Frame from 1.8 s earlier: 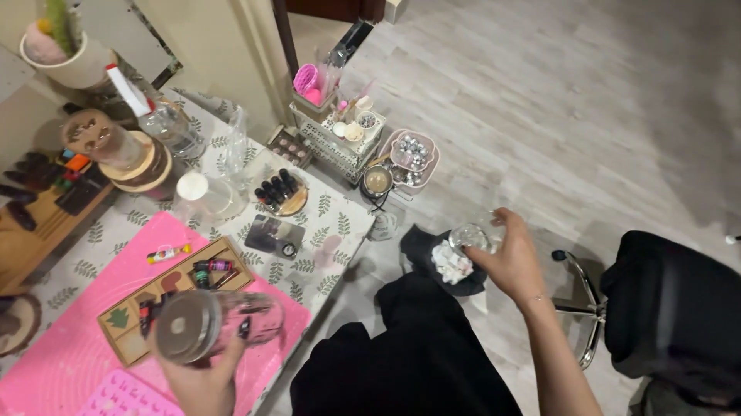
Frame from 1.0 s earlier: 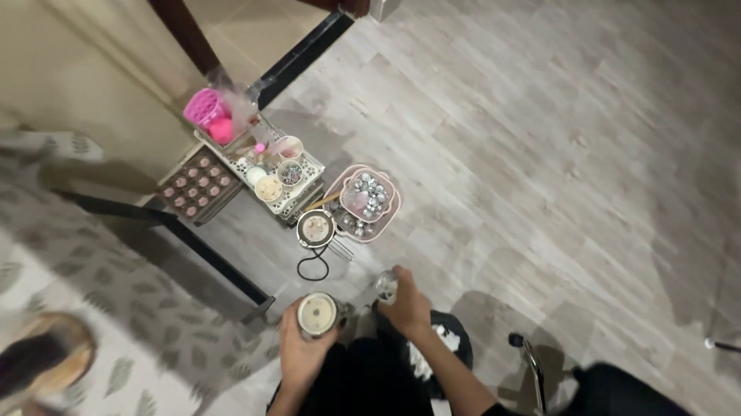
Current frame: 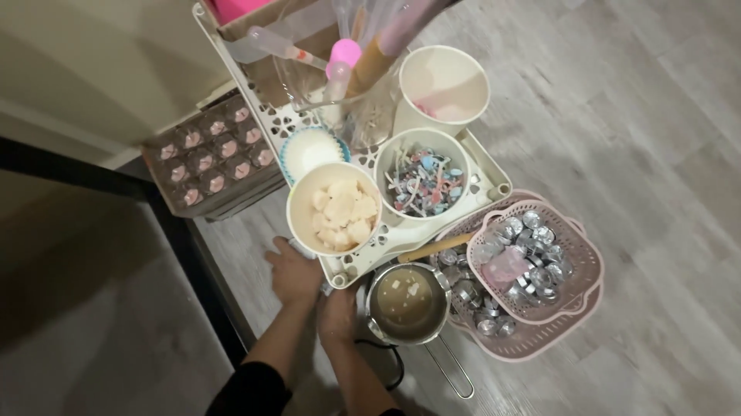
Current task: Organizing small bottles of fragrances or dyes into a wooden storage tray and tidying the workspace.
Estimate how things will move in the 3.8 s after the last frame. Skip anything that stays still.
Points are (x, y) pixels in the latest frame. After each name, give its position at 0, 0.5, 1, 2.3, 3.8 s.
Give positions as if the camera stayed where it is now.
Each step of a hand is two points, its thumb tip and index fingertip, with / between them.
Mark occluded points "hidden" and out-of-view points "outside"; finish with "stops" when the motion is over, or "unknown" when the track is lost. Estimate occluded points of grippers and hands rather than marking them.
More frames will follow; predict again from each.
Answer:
glass mason jar with metal lid: (279, 354) (283, 246) (283, 246) hidden hidden
small clear glass jar: (353, 366) (313, 278) (313, 278) hidden hidden
left hand: (327, 250)/(284, 243) (280, 373)/(299, 384) unknown
right hand: (318, 296)/(349, 271) outside unknown

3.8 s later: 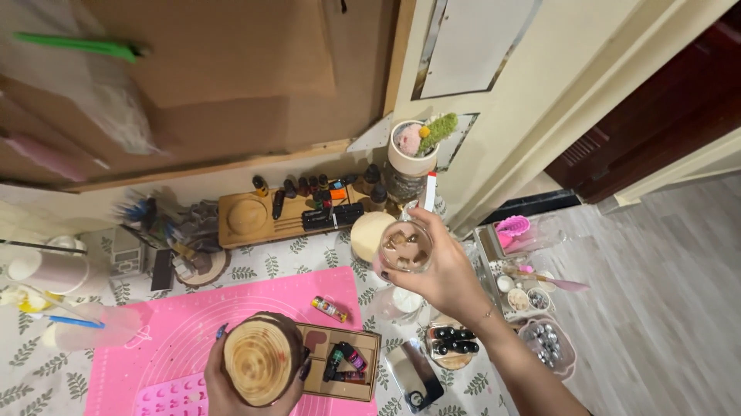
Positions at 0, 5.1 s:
stack of wood slice coasters: (263, 358) (481, 296)
right hand: (387, 276)/(412, 209) (488, 305)/(476, 305)

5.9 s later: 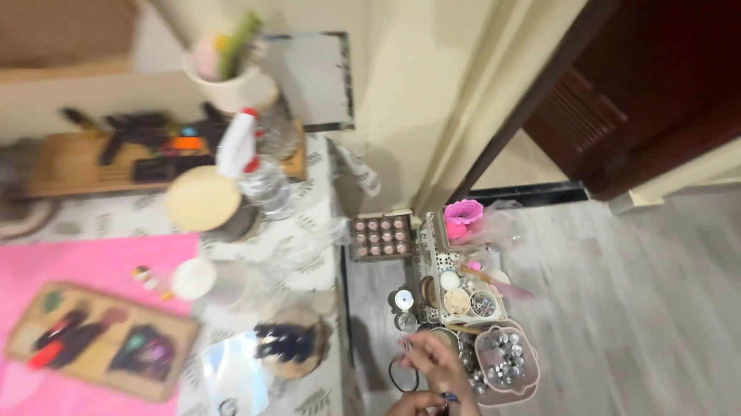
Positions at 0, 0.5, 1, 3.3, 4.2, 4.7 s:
round jar with pale wooden lid: (211, 203) (211, 203) (234, 208) (406, 331) (331, 279) hidden
clear spray bottle with red and white nozzle: (259, 176) (247, 180) (324, 207) (417, 332) (417, 332) hidden
pink and green plush decoration: (225, 50) (225, 50) (225, 50) (225, 50) (225, 50) outside
crumpled white tissue: hidden hidden hidden hidden (240, 291) (125, 248)
right hand: (412, 358)/(406, 350) (195, 176)/(230, 160) (310, 208)/(309, 173) unknown

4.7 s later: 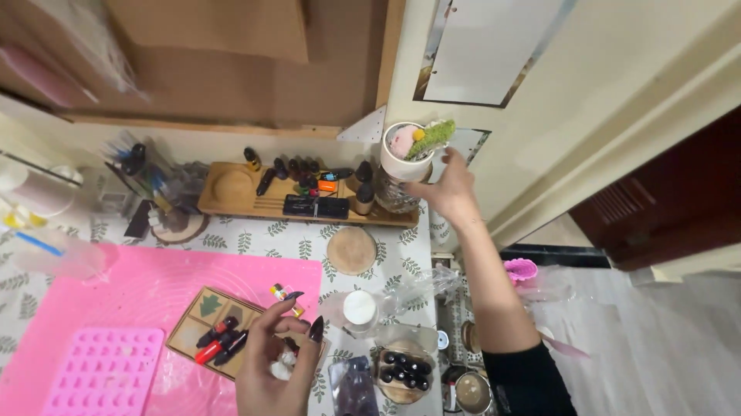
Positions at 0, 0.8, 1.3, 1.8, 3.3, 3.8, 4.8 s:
pink and green plush decoration: (419, 139) (450, 135) outside outside hidden outside hidden
crumpled white tissue: (282, 363) (296, 339) outside outside hidden outside outside
left hand: (317, 341)/(292, 305) (325, 321)/(317, 290) outside/(325, 373) outside unknown
right hand: (405, 186)/(450, 150) (468, 135)/(462, 132) (388, 378)/(376, 353) outside outside outside outside

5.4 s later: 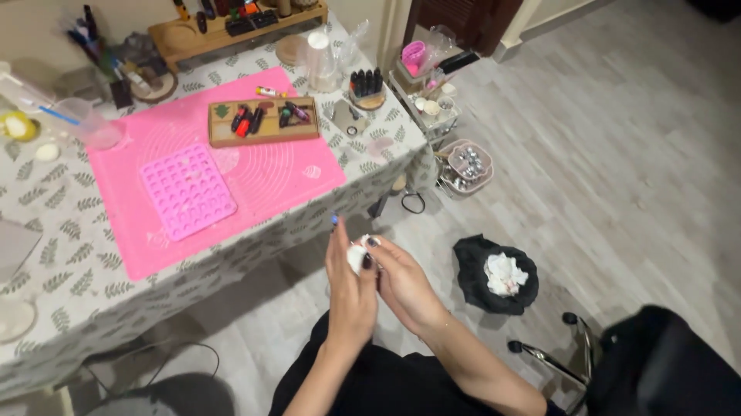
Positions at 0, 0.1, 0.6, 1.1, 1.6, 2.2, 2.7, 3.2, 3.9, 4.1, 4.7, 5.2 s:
crumpled white tissue: (359, 254) (351, 223) (313, 96) (290, 75) (311, 96) (302, 110) (261, 129) hidden hidden hidden hidden hidden
wooden tray with colored shapes: (263, 121) (263, 121) (263, 121) (263, 121) (263, 121) (263, 121) (263, 121) (239, 118) (243, 122) (246, 127) stops
left hand: (369, 261)/(344, 222) (350, 219)/(337, 191) (311, 80)/(321, 83) (297, 65)/(274, 47) (292, 68)/(285, 67) (275, 79)/(265, 91) (242, 101)/(240, 104) (200, 113)/(182, 109) (179, 113)/(174, 106) (181, 116)/(175, 108) (181, 116)/(178, 111) (182, 113)/(175, 120)
right hand: (375, 244)/(358, 245) (366, 221)/(350, 214) (340, 108)/(332, 114) (373, 78)/(363, 82) (376, 87)/(376, 85) (373, 88)/(378, 87) (336, 103)/(335, 99) (281, 97)/(280, 91) (280, 84)/(283, 79) (291, 98)/(293, 91) (292, 107)/(294, 102) (290, 106)/(296, 111)

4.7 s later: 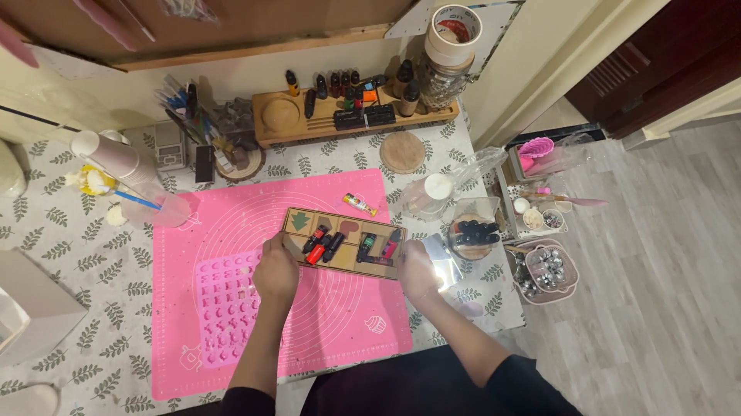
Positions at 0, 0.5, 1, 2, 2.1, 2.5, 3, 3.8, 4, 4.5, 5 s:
wooden tray with colored shapes: (344, 244) (344, 240) (345, 239) (350, 249) (357, 256) (409, 290) (444, 314) (386, 265) (378, 265) (380, 267) (395, 272)
plain shallow wooden tray: hidden hidden hidden (287, 225) (287, 226) (333, 244) (297, 241) stops
bunch of red and black dye bottles: (323, 245) (323, 245) (323, 245) (314, 232) (314, 235) (308, 234) (308, 229) (289, 248) stops
bunch of green and purple dye bottles: (379, 247) (379, 247) (379, 247) (379, 247) (379, 247) (379, 247) (379, 247) (379, 247) (400, 265) (389, 258) (325, 245)
left hand: (284, 249)/(282, 236) (286, 237)/(276, 237) (286, 234)/(278, 232) (326, 244)/(306, 227) (323, 244)/(305, 229) (317, 242)/(299, 229) (309, 240)/(288, 225) (349, 243)/(340, 226) (408, 276)/(391, 245) (387, 260)/(377, 246) (328, 247)/(314, 236)
right hand: (402, 257)/(405, 251) (399, 252)/(403, 255) (398, 242)/(402, 240) (413, 258)/(408, 241) (419, 268)/(414, 249) (473, 313)/(468, 288) (508, 334)/(504, 314) (428, 262)/(443, 247) (415, 263)/(439, 248) (426, 261)/(436, 240) (435, 265)/(446, 240)

